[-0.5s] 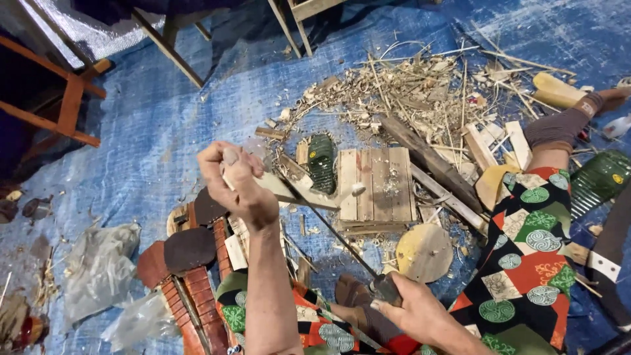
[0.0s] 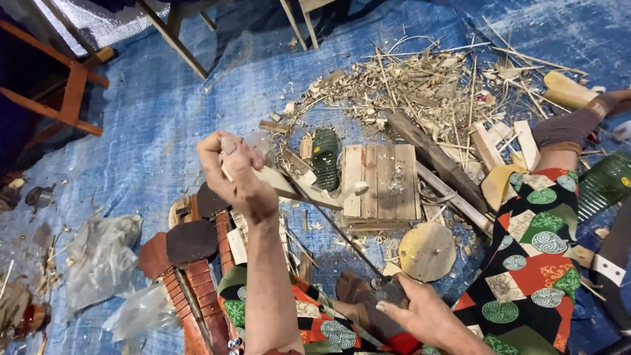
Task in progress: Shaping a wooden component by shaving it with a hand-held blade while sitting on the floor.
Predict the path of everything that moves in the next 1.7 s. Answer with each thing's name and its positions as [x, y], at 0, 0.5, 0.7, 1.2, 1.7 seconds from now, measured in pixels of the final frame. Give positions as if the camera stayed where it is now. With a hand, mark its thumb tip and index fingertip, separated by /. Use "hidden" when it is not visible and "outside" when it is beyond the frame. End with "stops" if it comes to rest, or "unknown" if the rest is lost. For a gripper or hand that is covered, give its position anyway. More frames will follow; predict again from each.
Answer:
pale tapered wooden piece: [283, 185] [293, 187] [281, 187] [290, 182] [245, 198]
long knife with dark handle: [345, 240] [352, 237] [363, 237] [373, 240] [417, 209]
left hand: [226, 149]/[231, 147] [242, 151]/[247, 149] [225, 144]/[232, 144] [237, 150]/[242, 139] [113, 207]/[141, 169]
right hand: [385, 304]/[393, 298] [386, 304]/[394, 299] [392, 298]/[397, 289] [394, 300]/[399, 293] [427, 269]/[446, 269]

